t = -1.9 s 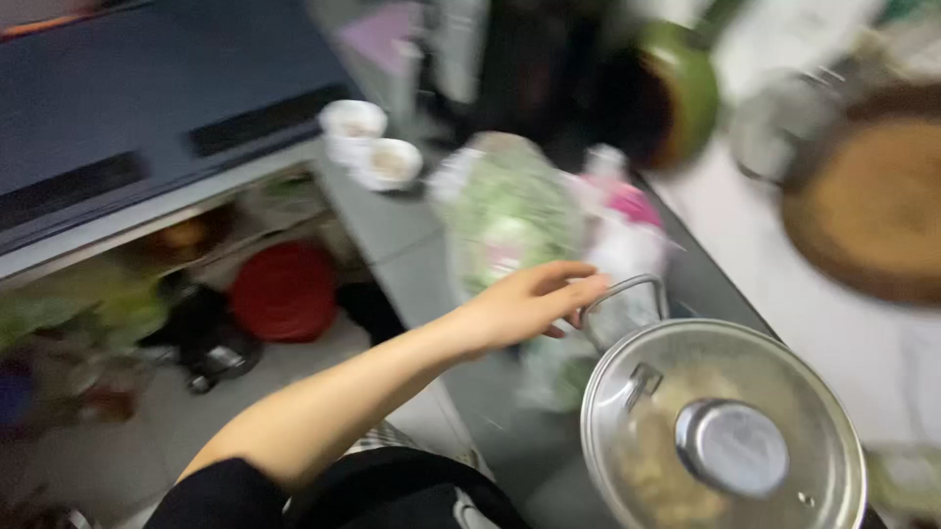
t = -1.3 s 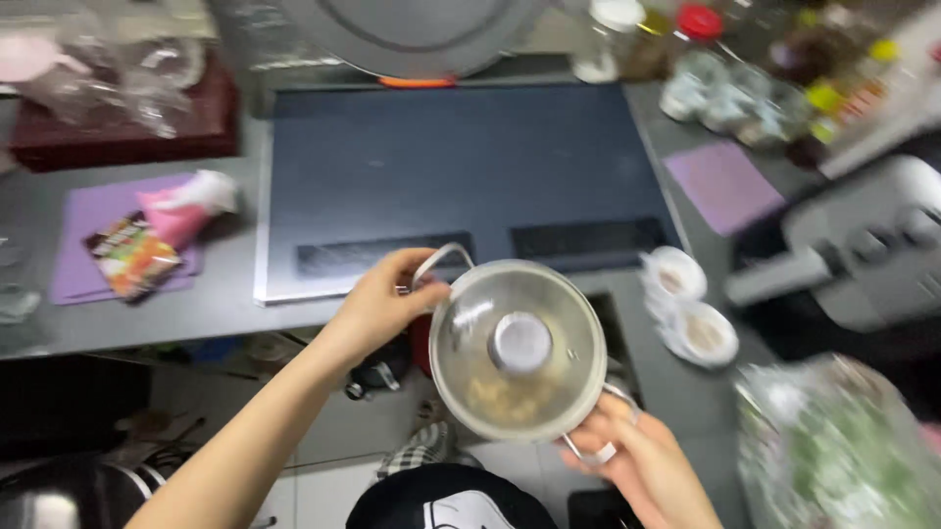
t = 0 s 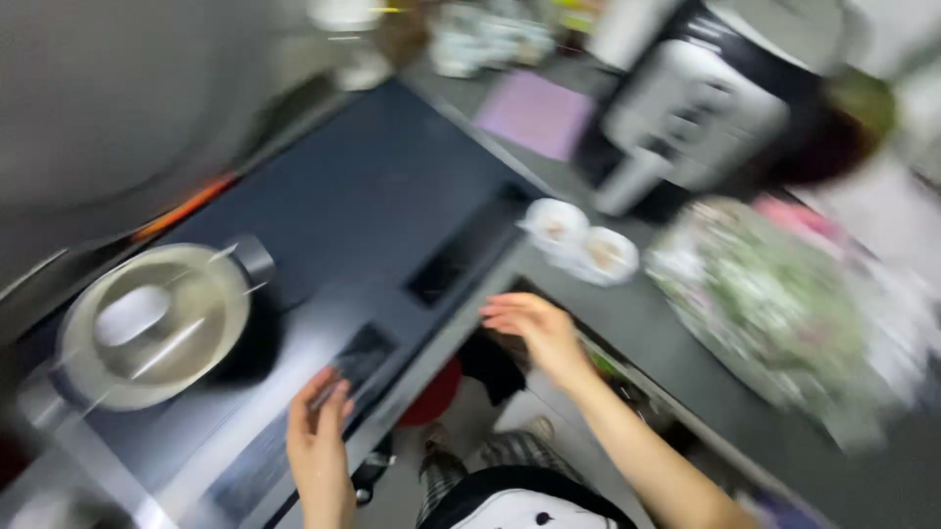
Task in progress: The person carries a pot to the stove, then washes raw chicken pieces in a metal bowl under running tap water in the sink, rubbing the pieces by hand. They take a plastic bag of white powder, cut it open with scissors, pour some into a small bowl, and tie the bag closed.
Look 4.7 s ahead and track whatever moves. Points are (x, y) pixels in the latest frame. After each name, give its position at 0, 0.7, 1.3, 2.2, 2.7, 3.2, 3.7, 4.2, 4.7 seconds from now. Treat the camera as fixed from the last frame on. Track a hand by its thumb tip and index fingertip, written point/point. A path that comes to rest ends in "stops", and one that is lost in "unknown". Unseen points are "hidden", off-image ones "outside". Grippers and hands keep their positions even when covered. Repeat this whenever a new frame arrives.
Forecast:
small clear bag of green herbs: (890, 338) (890, 338) (895, 416) (909, 390) (842, 399) (870, 413) (852, 401) (769, 402) (783, 379)
pink plastic bag: (801, 223) (801, 223) (801, 223) (801, 223) (801, 223) (801, 223) (801, 223) (756, 253) (909, 285)
left hand: (333, 394)/(326, 374) (613, 377)/(596, 345) (853, 389)/(869, 342) (867, 365)/(876, 329) (813, 445)/(831, 415) (802, 426)/(822, 418) (853, 425)/(855, 369) (754, 453)/(780, 402) (746, 392)/(766, 349)
right hand: (516, 314)/(497, 298) (807, 435)/(853, 433) (897, 520)/(896, 500) (911, 502)/(895, 488) (897, 474)/(885, 461) (869, 384)/(863, 375) (931, 385)/(919, 350) (701, 265)/(720, 238) (849, 292)/(856, 289)

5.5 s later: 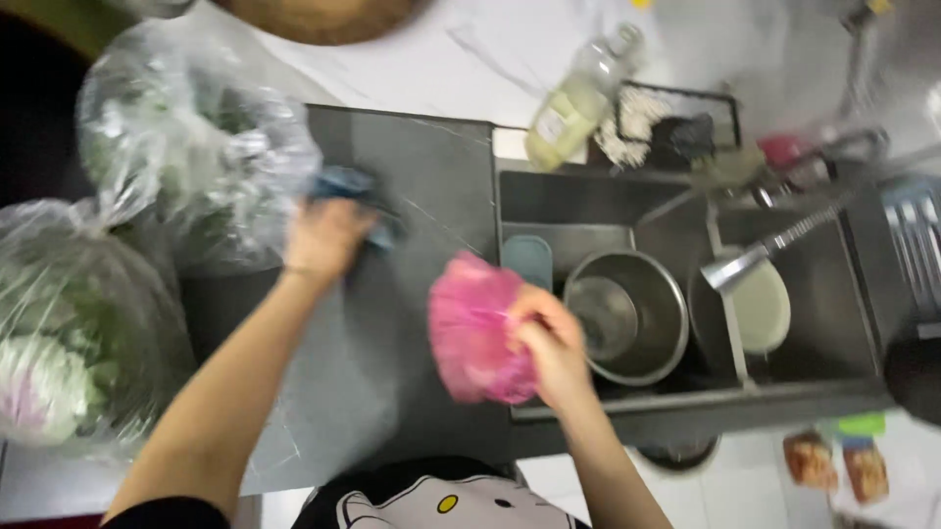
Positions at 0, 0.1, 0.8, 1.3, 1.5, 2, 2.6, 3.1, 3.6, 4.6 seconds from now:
small clear bag of green herbs: (194, 147) (204, 137) hidden hidden hidden hidden hidden (237, 242) stops
pink plastic bag: (482, 331) (469, 332) (474, 313) (474, 313) (474, 313) (474, 313) (474, 313) (452, 344) (441, 339) (479, 393)
blue cloth: (353, 203) (312, 197) (282, 190) stops
steel bowl: (623, 317) (623, 317) (623, 317) (600, 333) (605, 328) (607, 265) (616, 330) (639, 362) stops
left hand: (348, 230)/(352, 205) (321, 219)/(317, 203) (448, 365)/(457, 344) (502, 399)/(512, 381) (515, 404)/(524, 386) (520, 407)/(531, 390) (485, 395)/(489, 378) (463, 379)/(462, 371) (375, 429)/(366, 417) (403, 462)/(363, 424)
right hand: (517, 328)/(514, 324) (501, 336)/(500, 333) (638, 397)/(630, 383) (648, 368)/(649, 372) (659, 347)/(658, 347) (642, 309)/(651, 312) (668, 362)/(673, 348) (612, 350)/(609, 327) (511, 279)/(509, 276) (566, 333)/(541, 331)

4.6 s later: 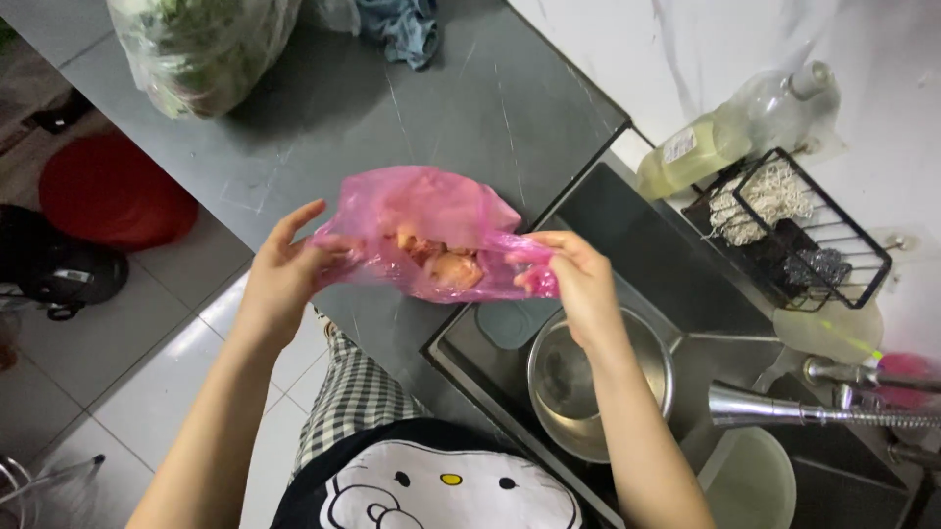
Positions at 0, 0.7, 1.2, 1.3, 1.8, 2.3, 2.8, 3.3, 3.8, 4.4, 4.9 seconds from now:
pink plastic bag: (431, 232) (436, 234) (454, 234) (453, 234) (440, 243) (479, 264) (588, 339) (626, 360) (640, 356) (612, 285) (493, 313)
raw chicken pieces: (438, 257) (424, 255) (435, 248) (440, 246) (431, 249) (474, 269) (579, 344) hidden hidden (594, 344) (594, 344)
left hand: (330, 251)/(322, 201) (357, 232)/(374, 223) (381, 237)/(378, 216) (396, 245)/(375, 207) (345, 229)/(326, 203) (398, 219)/(411, 211) (572, 304)/(584, 313) (583, 327)/(594, 325) (598, 340)/(599, 335) (577, 269)/(599, 258) (479, 339)/(479, 317)
right hand: (545, 257)/(524, 239) (468, 270)/(466, 265) (508, 210)/(507, 183) (506, 211)/(505, 180) (512, 216)/(512, 187) (577, 238)/(557, 240) (626, 377)/(644, 355) (632, 380)/(620, 379) (618, 386)/(622, 382) (657, 401)/(655, 387) (770, 383)/(806, 379)

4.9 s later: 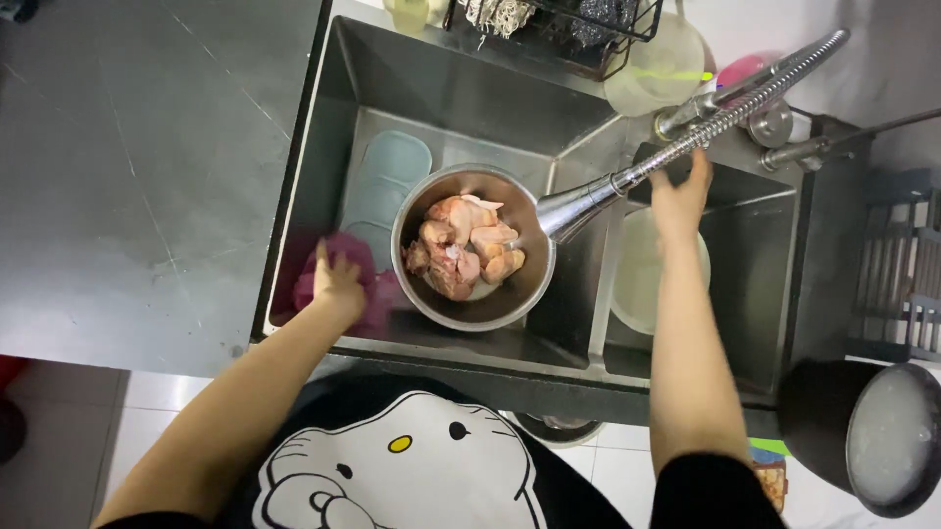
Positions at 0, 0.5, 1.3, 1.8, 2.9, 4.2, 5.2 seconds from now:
pink plastic bag: (344, 282) (345, 274) (280, 270) stops
chrome tap handle: (701, 138) (703, 132) (655, 149) stops
left hand: (361, 307)/(353, 282) (353, 287)/(356, 261) (367, 277)/(366, 262) (355, 271)/(354, 256) stops
right hand: (656, 172)/(688, 147) (677, 157)/(688, 149) (582, 165)/(565, 140) (458, 273)/(461, 254) (455, 223)/(454, 216) (453, 246)/(452, 239) (424, 274)/(433, 261)

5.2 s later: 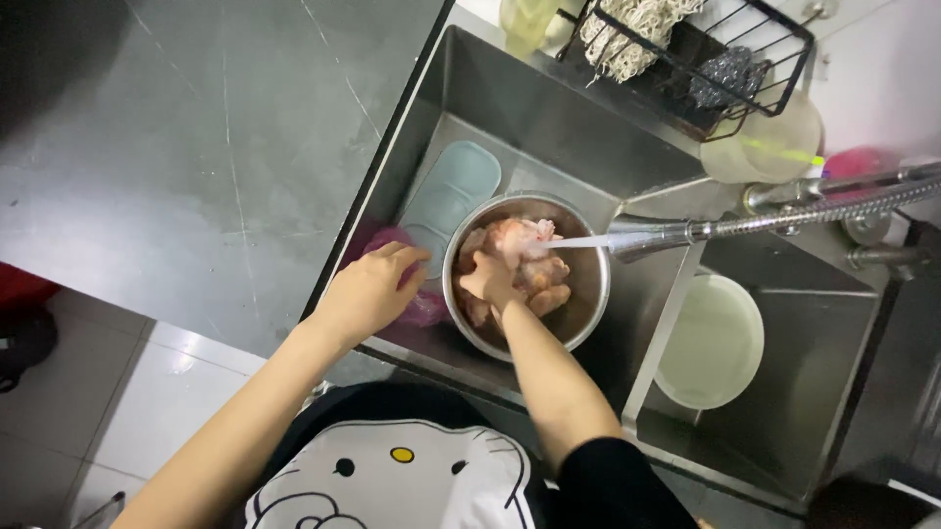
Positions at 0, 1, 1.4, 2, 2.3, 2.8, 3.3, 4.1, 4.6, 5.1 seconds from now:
left hand: (422, 275)/(424, 259) (431, 275)/(433, 260) (433, 275)/(437, 260) (434, 276)/(437, 260) (462, 276)/(465, 260) (501, 235)/(510, 222) (510, 247)/(523, 191) (486, 223)/(490, 219) (450, 223)/(454, 219) (449, 230)/(455, 225)
right hand: (464, 276)/(475, 264) (510, 231)/(507, 221) (490, 300)/(498, 264) (528, 280)/(527, 266) (548, 256)/(544, 246) (552, 266)/(554, 249) (536, 277)/(552, 225) (561, 252)/(545, 246) (513, 260)/(528, 248) (509, 291)/(504, 290)

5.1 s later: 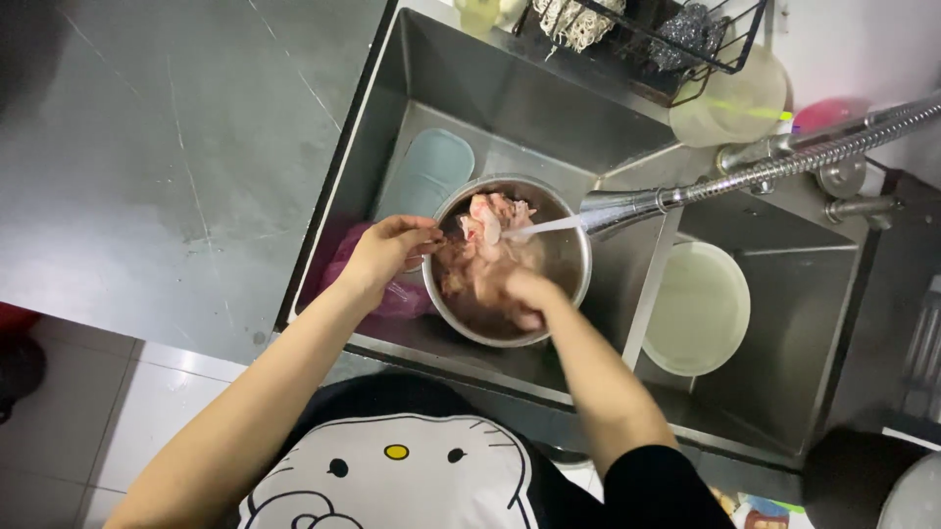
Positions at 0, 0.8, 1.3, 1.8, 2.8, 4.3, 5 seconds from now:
raw chicken pieces: (490, 256) (484, 283) (483, 268) (483, 259) (491, 270) (497, 270) (501, 265)
left hand: (425, 231)/(431, 225) (417, 226)/(422, 220) (419, 221)/(424, 215) (425, 229)/(431, 223) (486, 240)/(473, 209) (496, 220)/(478, 212) (501, 229)/(508, 206)
right hand: (495, 285)/(490, 284) (478, 278)/(481, 244) (528, 245)/(520, 238) (493, 255)/(487, 244) (507, 231)/(511, 199) (529, 213)/(517, 205) (537, 215)/(524, 207)

